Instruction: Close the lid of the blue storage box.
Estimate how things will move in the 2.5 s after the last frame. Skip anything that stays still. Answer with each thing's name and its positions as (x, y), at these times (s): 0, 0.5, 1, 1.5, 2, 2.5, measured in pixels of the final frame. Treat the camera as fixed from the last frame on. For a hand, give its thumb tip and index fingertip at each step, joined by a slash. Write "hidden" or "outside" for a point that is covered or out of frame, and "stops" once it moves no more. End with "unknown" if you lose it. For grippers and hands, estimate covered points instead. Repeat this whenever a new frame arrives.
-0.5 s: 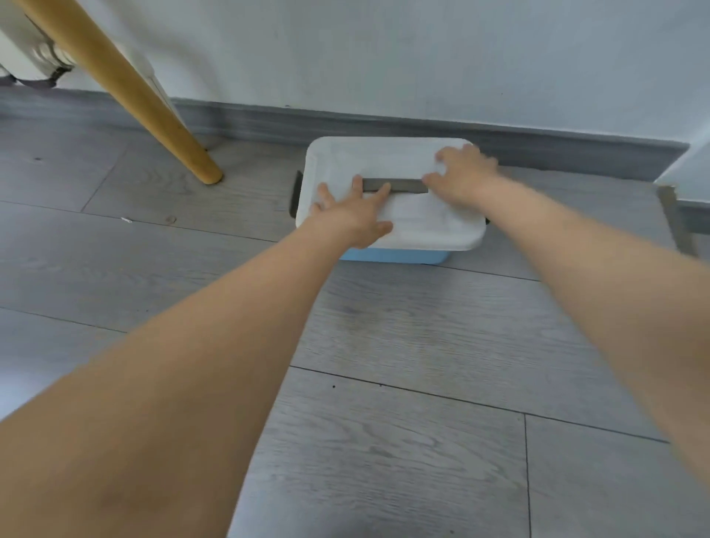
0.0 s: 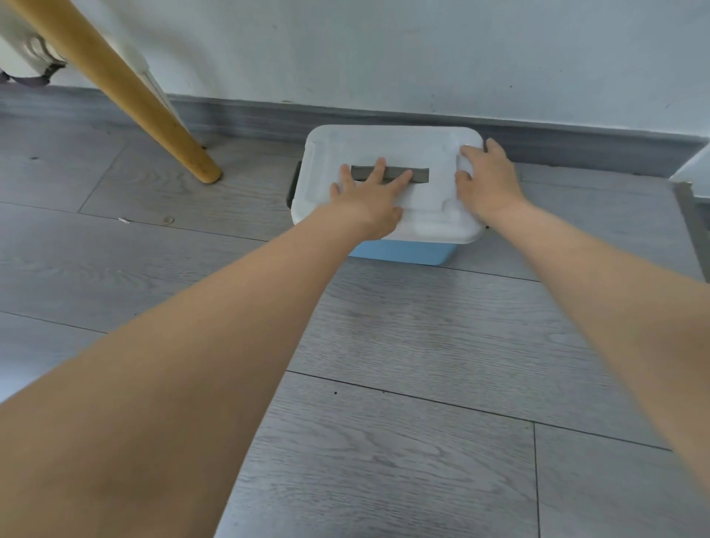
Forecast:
left hand: (399, 204)/(404, 164) (384, 238)/(407, 174) (398, 243)/(413, 180) (323, 195)/(302, 206) (318, 199)/(297, 182) (350, 228)/(371, 190)
right hand: (464, 165)/(463, 151) (453, 175)/(462, 150) (466, 186)/(482, 201) (471, 193)/(489, 185) (416, 210)/(449, 181) (412, 228)/(440, 201)

